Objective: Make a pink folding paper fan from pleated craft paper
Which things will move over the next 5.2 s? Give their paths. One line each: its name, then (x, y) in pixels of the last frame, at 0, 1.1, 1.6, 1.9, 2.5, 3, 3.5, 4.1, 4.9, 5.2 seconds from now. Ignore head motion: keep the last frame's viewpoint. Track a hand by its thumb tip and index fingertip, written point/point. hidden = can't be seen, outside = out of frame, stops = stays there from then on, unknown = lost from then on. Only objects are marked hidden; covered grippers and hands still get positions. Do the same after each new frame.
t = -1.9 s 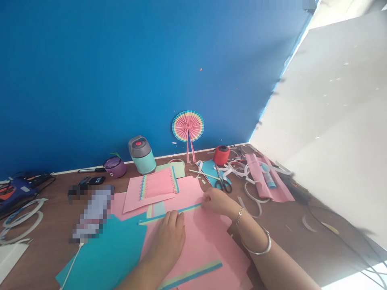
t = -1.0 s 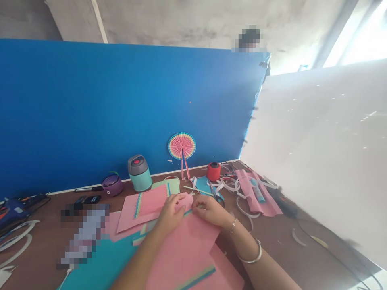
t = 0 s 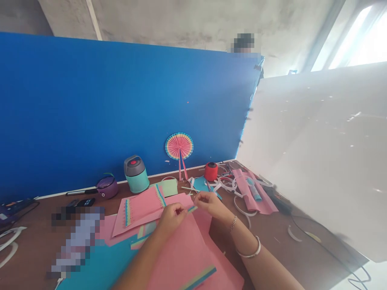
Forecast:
pink paper sheet with blue and green borders: (177, 248) (171, 243) (173, 240) (174, 240) (174, 242) (174, 242) (174, 243) (172, 239) (174, 201) (185, 191)
black-handled scissors: (210, 190) (207, 205) (199, 212) (196, 213) (194, 212) (194, 212) (194, 212) (201, 199) (203, 204) (203, 204)
left hand: (185, 211)/(185, 217) (176, 198)/(174, 203) (175, 197)/(174, 202) (176, 199)/(176, 202) (176, 199)/(176, 204) (177, 199)/(176, 204) (177, 200)/(176, 204) (176, 197)/(176, 199) (163, 174)/(162, 173) (152, 156)/(154, 153)
right hand: (198, 200)/(198, 204) (204, 211)/(201, 208) (197, 221)/(192, 215) (195, 220)/(190, 215) (195, 220)/(189, 216) (195, 221)/(189, 217) (195, 221)/(189, 218) (204, 206)/(200, 201) (202, 188)/(196, 182) (202, 187)/(201, 189)

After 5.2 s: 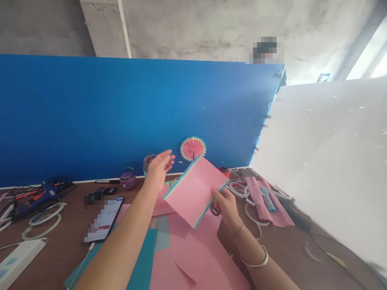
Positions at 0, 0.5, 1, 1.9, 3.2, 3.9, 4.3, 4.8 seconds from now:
pink paper sheet with blue and green borders: (196, 191) (206, 187) (185, 204) (182, 211) stops
left hand: (169, 156)/(171, 153) (176, 149)/(175, 144) (168, 212)/(185, 210) (168, 237)/(170, 241) (165, 234)/(164, 241) (166, 238)/(183, 237) (159, 241)/(171, 245) (155, 237)/(161, 248)
right hand: (212, 189)/(211, 191) (210, 193)/(208, 199) (203, 211)/(198, 196) (198, 229)/(191, 235) (201, 227)/(203, 233) (194, 235)/(184, 235) (212, 231)/(199, 234) (207, 230)/(207, 239)

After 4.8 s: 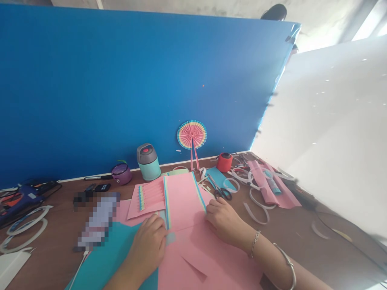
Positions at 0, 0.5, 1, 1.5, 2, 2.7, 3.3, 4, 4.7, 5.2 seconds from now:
pink paper sheet with blue and green borders: (184, 201) (181, 195) (184, 203) (185, 197) (185, 200) (184, 200) (183, 200) (184, 198) (192, 217) (195, 221)
left hand: (159, 233)/(166, 243) (182, 232)/(181, 228) (163, 223)/(174, 210) (173, 223)/(176, 219) (172, 226)/(175, 232) (173, 225)/(176, 231) (168, 222)/(168, 229) (177, 227)/(177, 216) (168, 226)/(172, 218) (173, 225)/(172, 227)
right hand: (213, 219)/(214, 227) (195, 228)/(190, 232) (199, 239)/(194, 238) (206, 210)/(198, 214) (210, 217)/(209, 226) (197, 222)/(191, 223) (204, 213)/(209, 220) (202, 212)/(205, 217) (224, 199)/(218, 196) (209, 204)/(202, 190)

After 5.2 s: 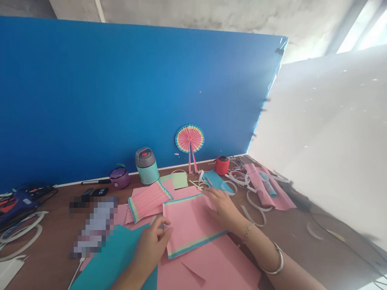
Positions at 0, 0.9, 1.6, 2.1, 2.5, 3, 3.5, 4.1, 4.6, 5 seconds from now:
pink paper sheet with blue and green borders: (193, 225) (194, 231) (197, 230) (198, 231) (199, 232) (198, 234) (191, 237) stops
white marker pen: hidden hidden hidden (220, 175) (209, 181) (210, 170) (188, 202) (180, 209) stops
left hand: (171, 228)/(170, 231) (176, 244)/(178, 219) (175, 244)/(178, 220) (176, 248)/(182, 226) (178, 248)/(183, 226) (179, 254)/(184, 231) (177, 254)/(179, 241) (177, 252)/(181, 241) unknown

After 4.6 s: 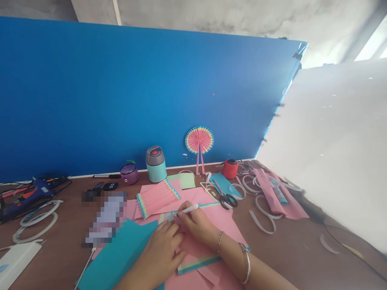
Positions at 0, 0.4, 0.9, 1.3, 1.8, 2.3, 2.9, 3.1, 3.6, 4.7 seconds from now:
white marker pen: (187, 209) (190, 208) (188, 210) (190, 208) (193, 206) (192, 207) (194, 207) (196, 205) (196, 205) (201, 202)
right hand: (181, 213)/(180, 216) (183, 211)/(181, 215) (183, 212)/(182, 216) (185, 210)/(184, 214) (187, 208)/(185, 213) (187, 209)/(187, 214) (189, 208)/(189, 213) (190, 207)/(190, 212) (191, 207)/(191, 212) (192, 205)/(193, 209)

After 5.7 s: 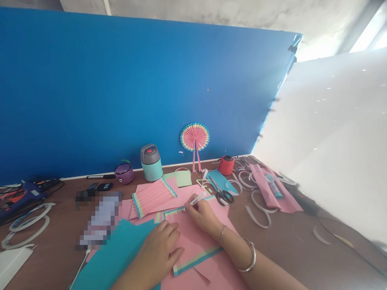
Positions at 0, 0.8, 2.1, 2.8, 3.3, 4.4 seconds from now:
pink paper sheet with blue and green borders: (193, 236) (194, 236) (194, 235) (194, 235) (190, 241) (189, 247)
white marker pen: (195, 201) (197, 199) (201, 197) (203, 195) (202, 197) (197, 203)
left hand: (180, 247)/(182, 242) (179, 247)/(182, 242) (179, 248)/(181, 243) (179, 247)/(181, 242) (176, 238)/(175, 243) (186, 251)/(191, 235)
right hand: (188, 204)/(190, 208) (190, 202)/(193, 207) (194, 202)/(198, 206) (196, 200)/(200, 205) (192, 200)/(194, 206) (188, 210)/(189, 213)

